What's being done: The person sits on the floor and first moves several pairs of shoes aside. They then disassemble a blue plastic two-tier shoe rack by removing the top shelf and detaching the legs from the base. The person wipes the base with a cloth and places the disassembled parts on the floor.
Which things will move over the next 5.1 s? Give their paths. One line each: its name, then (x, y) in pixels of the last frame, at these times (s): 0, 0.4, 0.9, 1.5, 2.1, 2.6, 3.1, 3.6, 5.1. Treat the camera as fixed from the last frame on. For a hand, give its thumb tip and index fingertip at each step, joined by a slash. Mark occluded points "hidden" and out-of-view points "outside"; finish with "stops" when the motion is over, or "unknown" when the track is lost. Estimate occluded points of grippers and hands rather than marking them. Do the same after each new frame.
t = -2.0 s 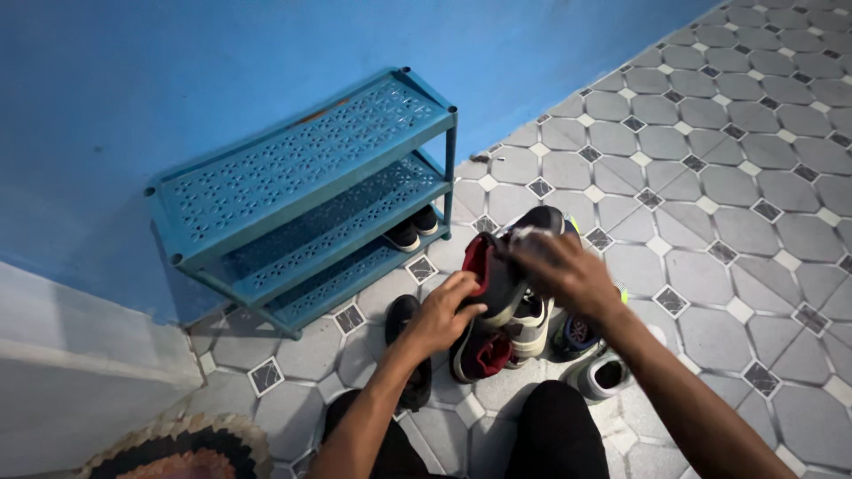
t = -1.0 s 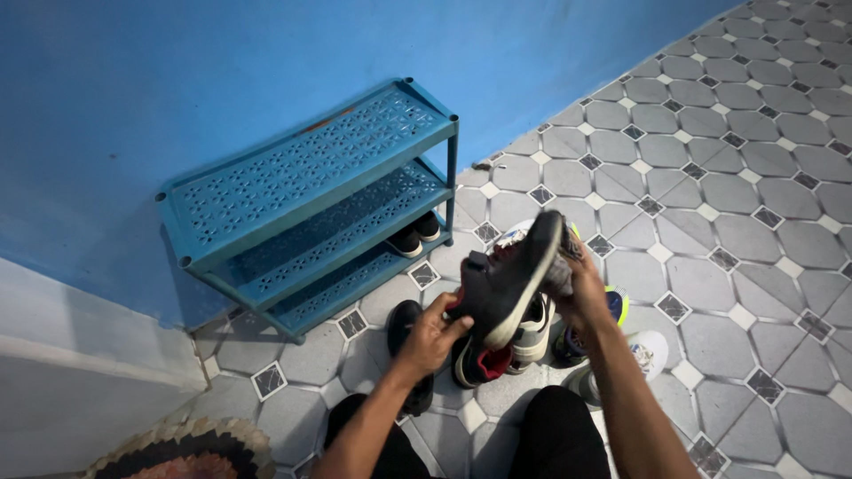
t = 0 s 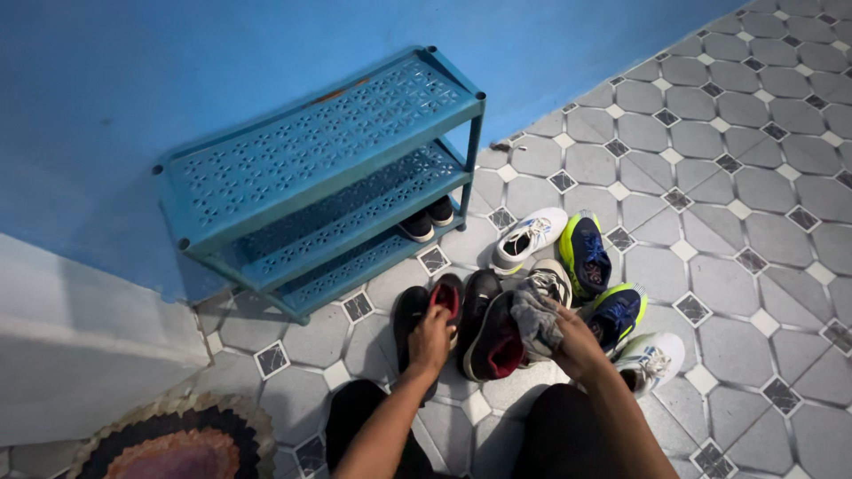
grey cloth: (535, 317) (540, 305) (540, 302) (540, 306) (504, 300) (495, 286) (506, 283) (545, 247) (534, 326)
black sneaker with white sole: (415, 226) (415, 226) (415, 226) (427, 223) (458, 257) (483, 262) (490, 296) (508, 298) (451, 276)
left hand: (453, 326)/(449, 317) (470, 342)/(469, 321) (453, 272)/(441, 247) (442, 252)/(428, 239) (453, 293)/(444, 285) (476, 307)/(470, 286) (478, 342)/(479, 328) (470, 345)/(477, 348) (454, 304)/(444, 291)
right hand: (546, 311)/(531, 295) (552, 302)/(541, 283) (547, 300)/(539, 282) (554, 307)/(545, 291) (505, 298)/(511, 270) (512, 305)/(493, 269) (516, 300)/(495, 270) (540, 269)/(523, 244) (540, 313)/(524, 303)

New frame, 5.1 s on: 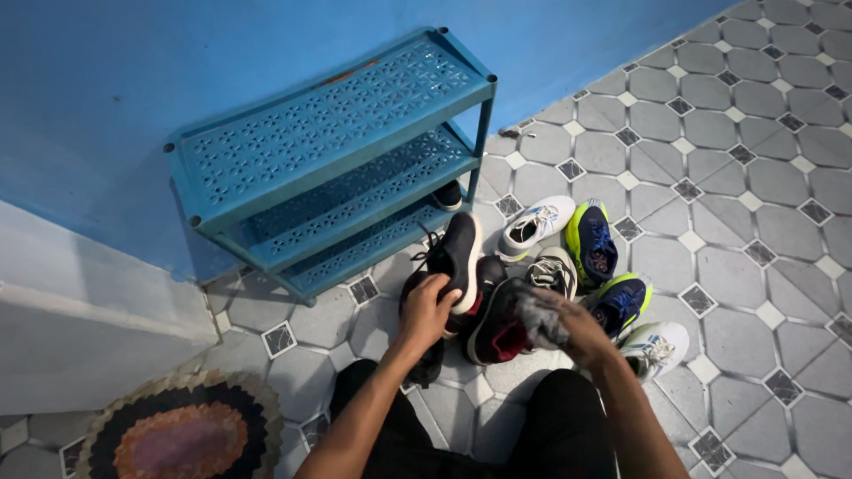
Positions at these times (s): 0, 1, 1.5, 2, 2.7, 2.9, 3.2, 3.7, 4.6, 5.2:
grey cloth: (539, 317) (523, 276) (521, 257) (538, 266) (477, 252) (516, 226) (538, 211) (502, 244) (554, 298) (521, 268)
black sneaker with white sole: (457, 262) (470, 327) stops
black sneaker with white sole: (447, 196) (447, 196) (447, 196) (451, 198) (488, 210) (474, 248) (487, 252) (489, 288) (518, 301) (467, 329)
left hand: (459, 291)/(450, 277) (478, 244)/(469, 237) (480, 227)/(465, 199) (462, 216)/(449, 209) (474, 259)/(464, 235) (477, 278)/(470, 257) (474, 302)/(472, 288) (461, 319)/(466, 321) (520, 344)/(521, 318) (484, 341)/(468, 297)
right hand: (547, 304)/(530, 292) (534, 267)/(529, 249) (533, 251)/(533, 239) (547, 263)/(546, 251) (491, 270)/(480, 235) (521, 247)/(515, 214) (528, 247)/(528, 209) (518, 251)/(491, 233) (581, 311)/(572, 282) (526, 270)/(537, 247)

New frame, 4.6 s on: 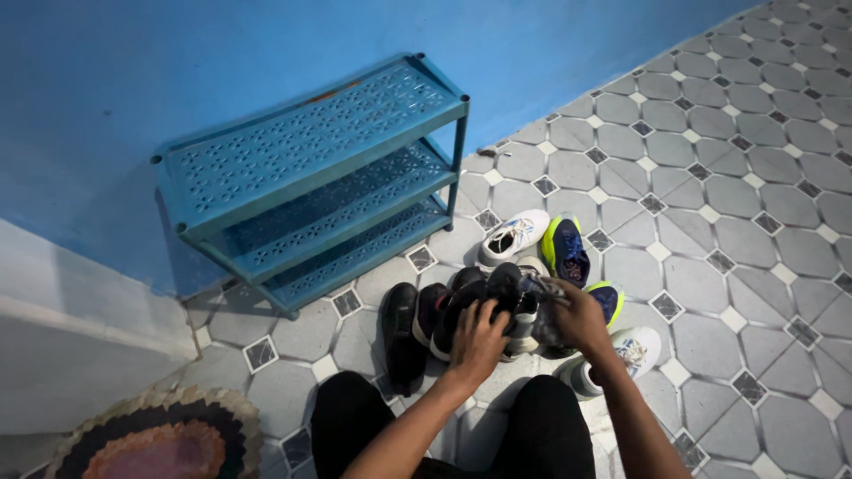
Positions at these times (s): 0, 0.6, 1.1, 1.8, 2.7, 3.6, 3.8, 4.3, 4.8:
grey cloth: (535, 295) (498, 271) (283, 204) (245, 201) (385, 144) (214, 194) (348, 145) (334, 159) (406, 252)
black sneaker with white sole: (501, 295) (463, 319) (472, 323) stops
left hand: (507, 340)/(506, 316) (474, 337)/(456, 298) (282, 234)/(239, 188) (234, 250)/(228, 194) (208, 243)/(202, 192) (206, 232)/(199, 187) (207, 245)/(190, 188) (220, 249)/(198, 197) (227, 240)/(199, 185)
right hand: (560, 305)/(550, 279) (506, 270)/(515, 249) (326, 210)/(313, 169) (286, 225)/(271, 188) (402, 161)/(394, 128) (245, 240)/(210, 186) (356, 176)/(366, 148) (361, 166)/(338, 148) (425, 259)/(411, 238)

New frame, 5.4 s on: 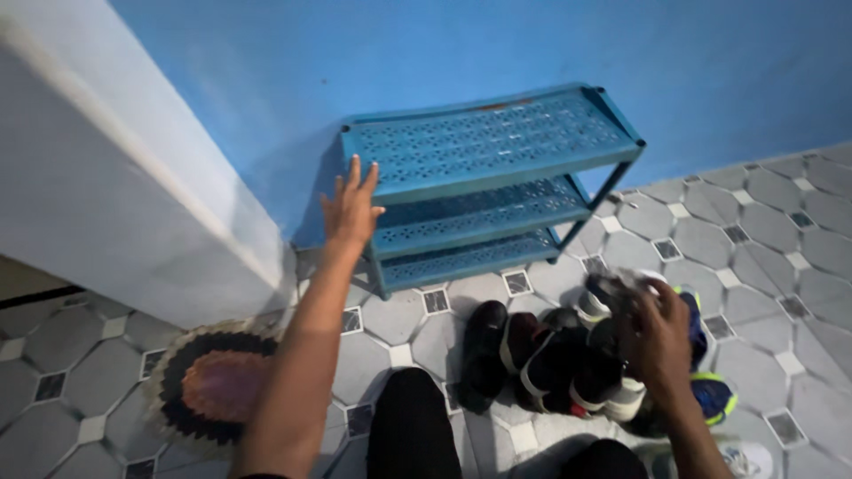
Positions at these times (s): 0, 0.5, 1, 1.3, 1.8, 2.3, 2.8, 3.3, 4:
blue plastic shoe rack: (485, 176) (485, 176) (490, 175) (486, 172) (480, 170) (531, 135) (803, 203) outside outside
grey cloth: (623, 299) (573, 360) (584, 356) stops
left hand: (381, 213)/(374, 163) (381, 202)/(365, 190) (381, 209)/(371, 207) (372, 210)/(369, 200) (372, 212)/(369, 206) (405, 204)/(402, 187) (578, 204)/(573, 185) outside outside
right hand: (621, 321)/(626, 297) (580, 356)/(585, 336) (433, 225)/(438, 224) (406, 190)/(402, 204) (410, 186)/(425, 179) (443, 172)/(458, 168) (649, 185)/(655, 181) outside outside

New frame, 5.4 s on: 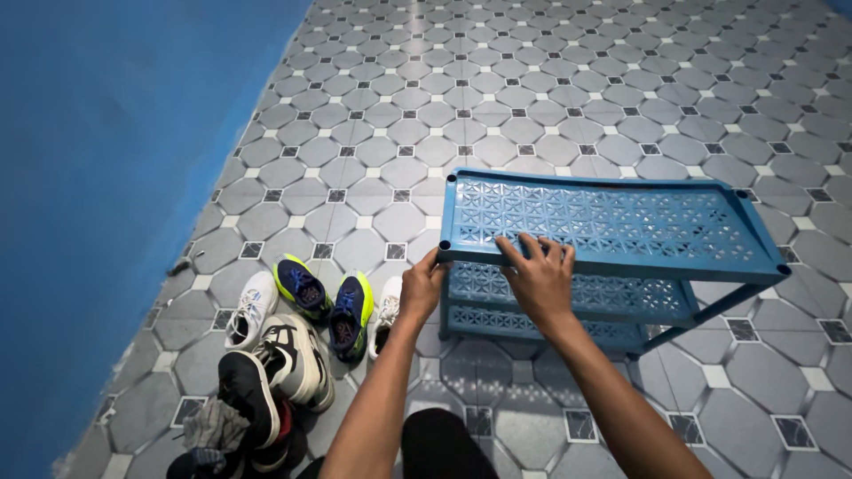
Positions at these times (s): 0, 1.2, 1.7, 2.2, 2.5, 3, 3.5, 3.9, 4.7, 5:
blue plastic shoe rack: (599, 255) (589, 248) (588, 250) (572, 249) (575, 248) (570, 227) (584, 228) (582, 227) stops
left hand: (446, 264)/(446, 246) (446, 263)/(444, 247) (442, 265)/(439, 250) (435, 264)/(430, 250) (431, 266)/(432, 247) (429, 209)/(421, 188) (449, 200)/(447, 200) (445, 196)/(445, 192) (449, 212)/(445, 211) (446, 222)/(443, 225)
right hand: (504, 271)/(500, 240) (500, 267)/(494, 235) (452, 255)/(432, 241) (446, 247)/(419, 238) (443, 224)/(429, 198) (430, 180)/(444, 153) (436, 187)/(444, 174) (441, 185)/(444, 181) (433, 194)/(445, 186) (427, 195)/(440, 188)

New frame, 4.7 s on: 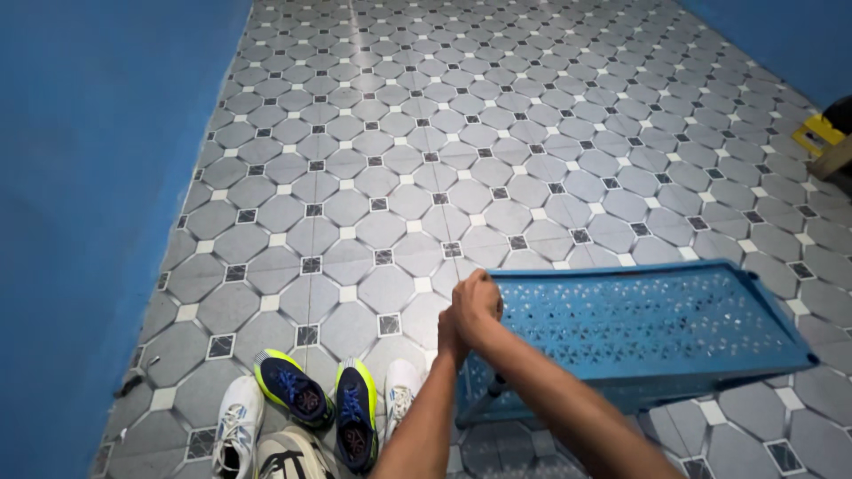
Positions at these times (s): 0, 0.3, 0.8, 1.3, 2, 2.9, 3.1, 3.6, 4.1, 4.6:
blue plastic shoe rack: (639, 335) (635, 333) (641, 318) (629, 306) (576, 309) (545, 282) (548, 273) (510, 260) (502, 250) (506, 249)
left hand: (479, 314)/(473, 309) (476, 322)/(470, 325) (468, 317)/(470, 318) (466, 271)/(466, 259) (426, 262)/(434, 247) (433, 215)/(414, 235) (446, 213)/(423, 209) (649, 356)/(630, 335) (644, 342)/(641, 336) (641, 346)/(635, 339)
right hand: (464, 300)/(475, 289) (458, 302)/(470, 291) (465, 296)/(468, 290) (465, 259)/(474, 248) (549, 258)/(549, 248) (698, 309)/(682, 320) (688, 300)/(669, 311) (659, 295)/(639, 303) (646, 278)/(643, 302) (647, 283)/(638, 308)

